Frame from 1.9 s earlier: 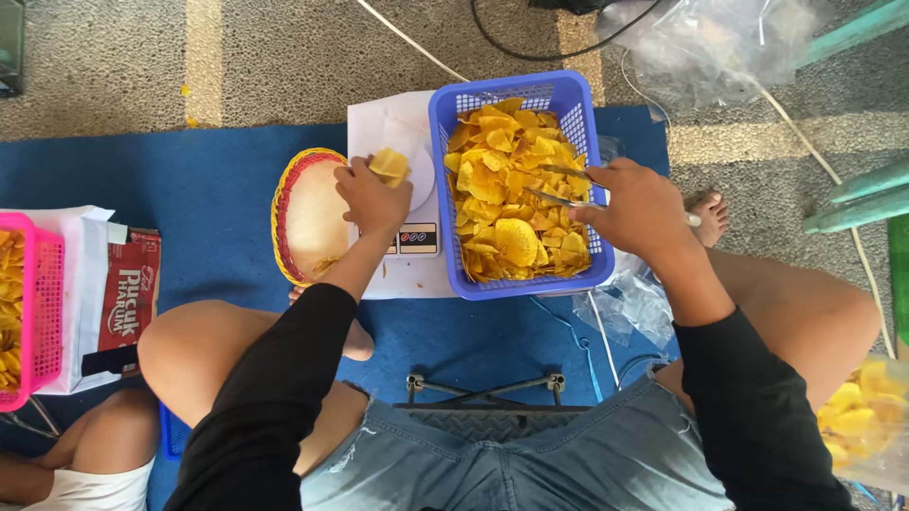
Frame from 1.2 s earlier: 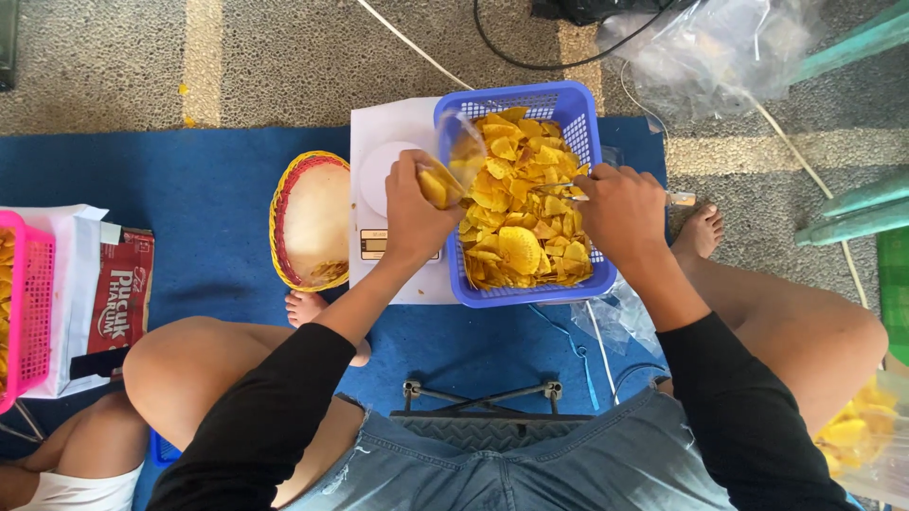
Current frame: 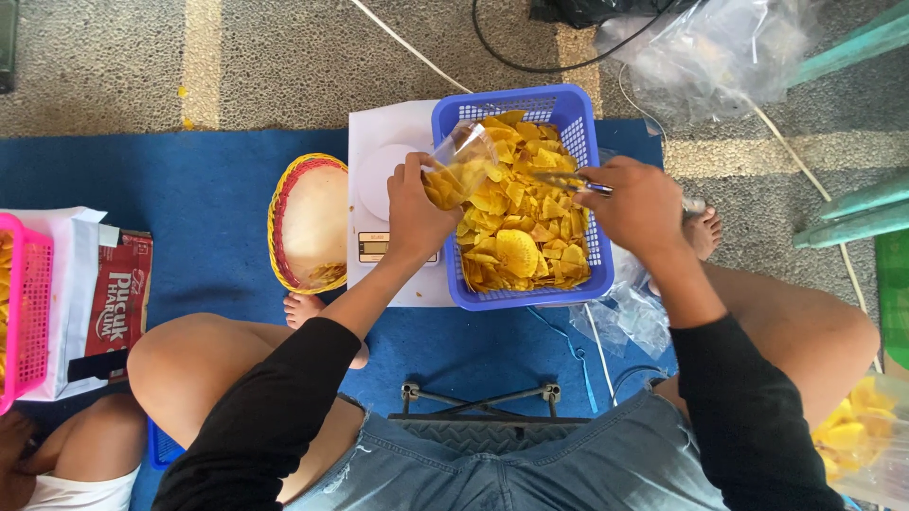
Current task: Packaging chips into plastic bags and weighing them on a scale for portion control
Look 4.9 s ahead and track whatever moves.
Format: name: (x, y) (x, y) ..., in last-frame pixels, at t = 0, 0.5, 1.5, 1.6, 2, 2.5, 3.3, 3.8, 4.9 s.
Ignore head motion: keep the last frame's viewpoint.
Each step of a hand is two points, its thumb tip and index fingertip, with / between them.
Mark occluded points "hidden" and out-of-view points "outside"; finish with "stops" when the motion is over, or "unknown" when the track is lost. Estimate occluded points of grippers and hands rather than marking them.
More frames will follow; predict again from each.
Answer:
metal tongs: (596, 187) (584, 190) (579, 212) (577, 209) (576, 213) (588, 195) (592, 180) (606, 219) (602, 227)
left hand: (454, 214)/(432, 164) (466, 214)/(446, 168) (470, 202)/(440, 158) (468, 202)/(440, 158) (468, 202)/(439, 159) (468, 205)/(440, 164) (481, 212)/(451, 167) (474, 201)/(447, 161) (477, 200)/(449, 158)
right hand: (580, 196)/(580, 176) (556, 198)/(564, 170) (554, 226)/(562, 196) (557, 220)/(564, 195) (554, 229)/(560, 197) (576, 201)/(579, 182) (564, 195)/(574, 160) (587, 235)/(601, 206) (588, 242)/(588, 216)

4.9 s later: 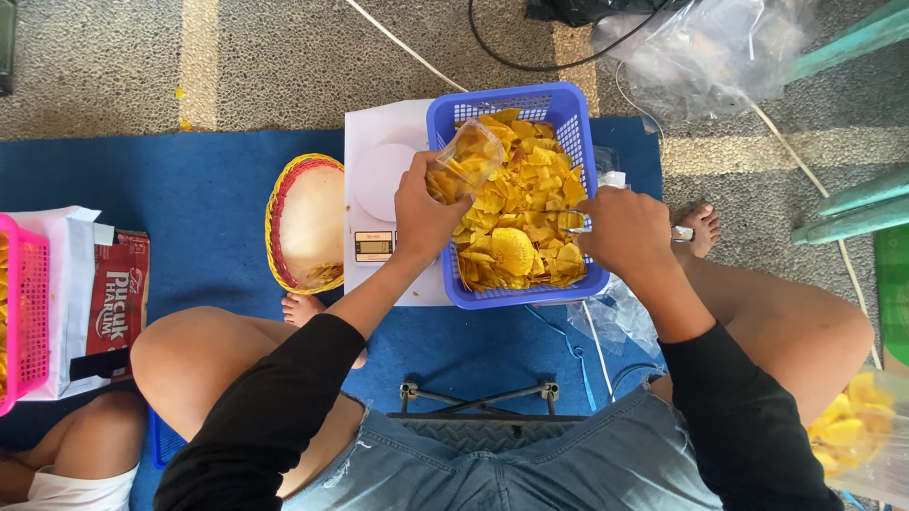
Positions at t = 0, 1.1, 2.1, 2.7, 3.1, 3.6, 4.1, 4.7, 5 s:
metal tongs: (596, 224) (601, 173) (591, 180) (590, 172) (574, 182) (595, 167) (587, 180) (591, 179) (597, 188)
small clear plastic bag of chips: (463, 163) (468, 166) (455, 159) (457, 161) (469, 163) (429, 163) (383, 174) (398, 173) (394, 176)
left hand: (471, 198)/(442, 156) (478, 204)/(446, 161) (476, 195)/(437, 157) (475, 197)/(436, 159) (478, 206)/(443, 164) (452, 195)/(416, 163) (391, 208)/(367, 178) (416, 166)/(374, 131) (471, 175)/(484, 163)
right hand: (582, 239)/(582, 214) (571, 189)/(585, 151) (578, 199)/(590, 163) (569, 178)/(575, 157) (551, 197)/(557, 165) (573, 186)/(587, 151) (568, 197)/(582, 162) (572, 199)/(589, 164) (576, 209)/(593, 172)

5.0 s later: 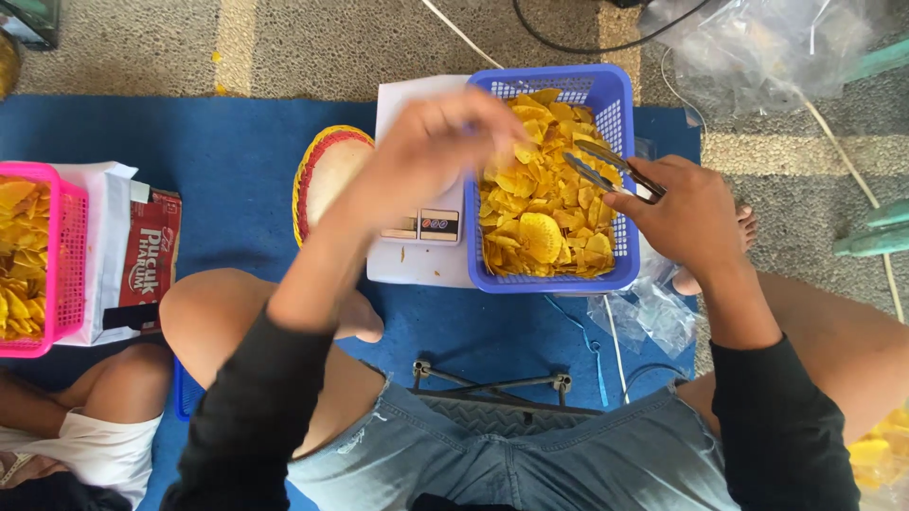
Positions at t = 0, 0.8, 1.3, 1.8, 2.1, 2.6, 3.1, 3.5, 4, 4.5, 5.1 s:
metal tongs: (632, 176) (628, 173) (633, 177) (623, 168) (615, 172) (617, 174) (593, 205) (634, 200) (619, 205) (598, 190) (591, 164)
small clear plastic bag of chips: (422, 152) (409, 161) (410, 160) (414, 159) (413, 163) (405, 171) (390, 208) (398, 162) (398, 110) (461, 135) (478, 120)
right hand: (608, 197)/(629, 160) (608, 191)/(631, 153) (613, 196)/(636, 161) (603, 189)/(626, 157) (597, 191)/(617, 157) (600, 197)/(609, 159) (575, 217)/(581, 184) (603, 207)/(616, 175) (596, 213)/(607, 184) (579, 208)/(589, 170) (574, 179)/(570, 156)

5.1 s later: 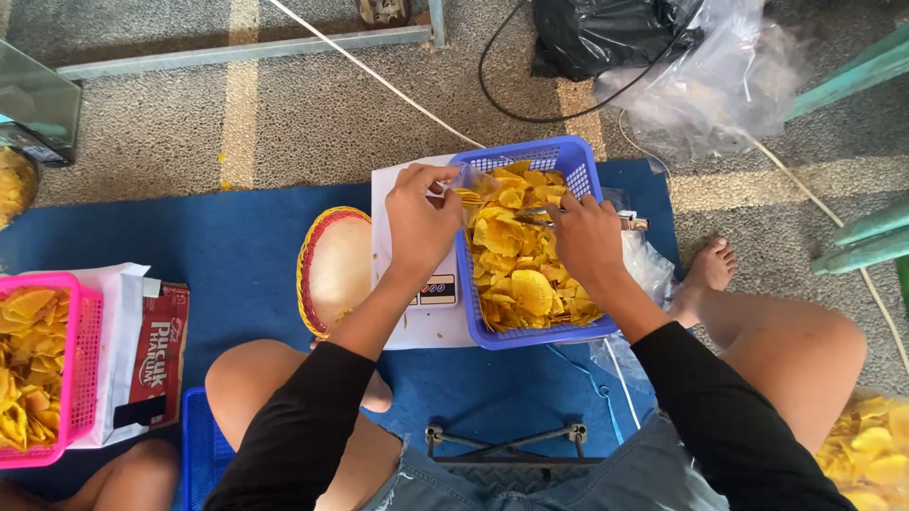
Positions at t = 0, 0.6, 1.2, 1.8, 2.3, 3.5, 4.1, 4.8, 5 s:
metal tongs: (568, 217) (595, 229) (592, 243) (593, 248) (594, 251) (557, 263) stops
small clear plastic bag of chips: (464, 193) (444, 197) (305, 241) (324, 305) (319, 324) stops
left hand: (448, 194)/(456, 175) (422, 190)/(426, 175) (278, 240)/(276, 226) (312, 296)/(310, 303) (298, 324)/(289, 327) (455, 323)/(457, 290) (444, 316)/(438, 282) (541, 261)/(533, 235) (519, 231)/(513, 227)
right hand: (557, 230)/(550, 211) (579, 234)/(579, 212) (588, 242)/(597, 216) (592, 250)/(603, 221) (588, 252)/(599, 222) (669, 220)/(681, 226) (585, 377)/(608, 376) (566, 246)/(577, 229) (559, 224)/(580, 207)

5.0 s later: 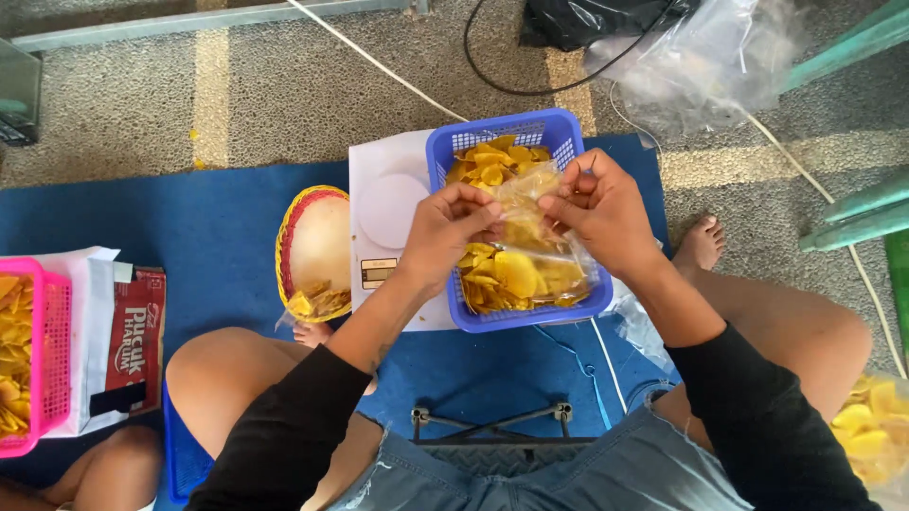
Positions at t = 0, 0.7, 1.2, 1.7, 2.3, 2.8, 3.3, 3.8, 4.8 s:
empty clear plastic bag: (540, 227) (535, 222) (523, 256) (514, 267) (495, 249) (495, 207) (523, 223) (498, 254) (503, 250)
left hand: (499, 207)/(493, 203) (491, 188)/(495, 200) (502, 199)/(502, 191) (485, 198)/(487, 203) (461, 181)/(466, 191) (419, 161)/(410, 163) (508, 238)/(514, 217) (502, 239)/(493, 239) (511, 249)/(505, 237)
right hand: (542, 200)/(563, 181) (552, 170)/(554, 182) (522, 207)/(530, 214) (508, 229)/(515, 233) (511, 230)/(514, 230) (543, 202)/(544, 206) (544, 187)/(552, 205) (529, 212)/(527, 222) (518, 259)/(514, 235)

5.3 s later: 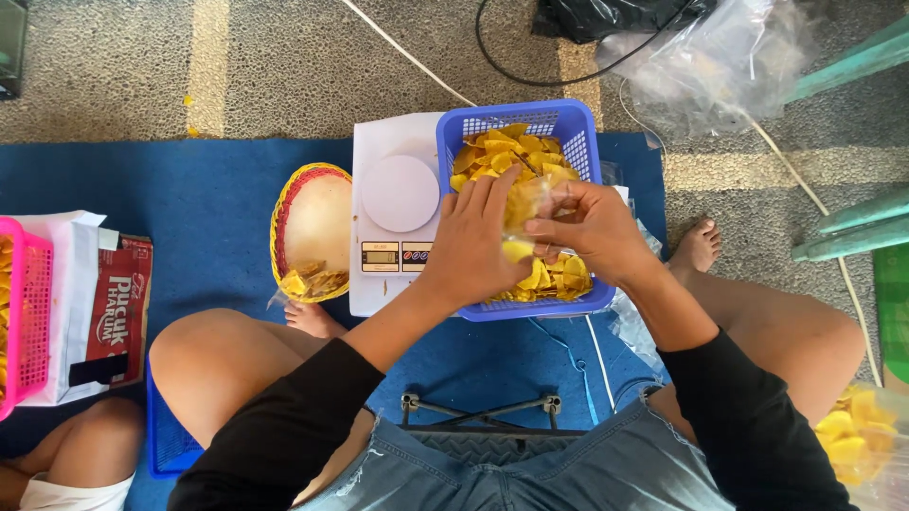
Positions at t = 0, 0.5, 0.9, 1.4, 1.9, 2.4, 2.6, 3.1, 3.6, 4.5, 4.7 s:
metal tongs: hidden hidden (543, 235) (575, 168) (617, 163) (572, 206) (547, 221) (551, 195) (545, 200) (560, 191) (561, 198)
empty clear plastic bag: (525, 217) (524, 210) (487, 185) (454, 176) (476, 182) (490, 208) (501, 234) (517, 219) (533, 223) (518, 218) (513, 218)
left hand: (524, 261)/(517, 166) (515, 256)/(513, 192) (474, 237)/(462, 175) (442, 230)/(422, 173) (456, 240)/(443, 181) (473, 265)/(477, 203) (487, 272)/(480, 238) (488, 258)/(506, 196) (494, 247)/(518, 196) (474, 238)/(492, 188) (475, 243)/(481, 186)
right hand: (526, 229)/(537, 217) (535, 220)/(544, 196) (542, 261)/(550, 216) (587, 211)/(587, 207) (638, 198)/(655, 196) (605, 222)/(619, 221) (571, 235)/(580, 237) (577, 223)/(600, 235) (563, 226)/(589, 237) (585, 220)/(615, 230) (587, 223)/(619, 232)

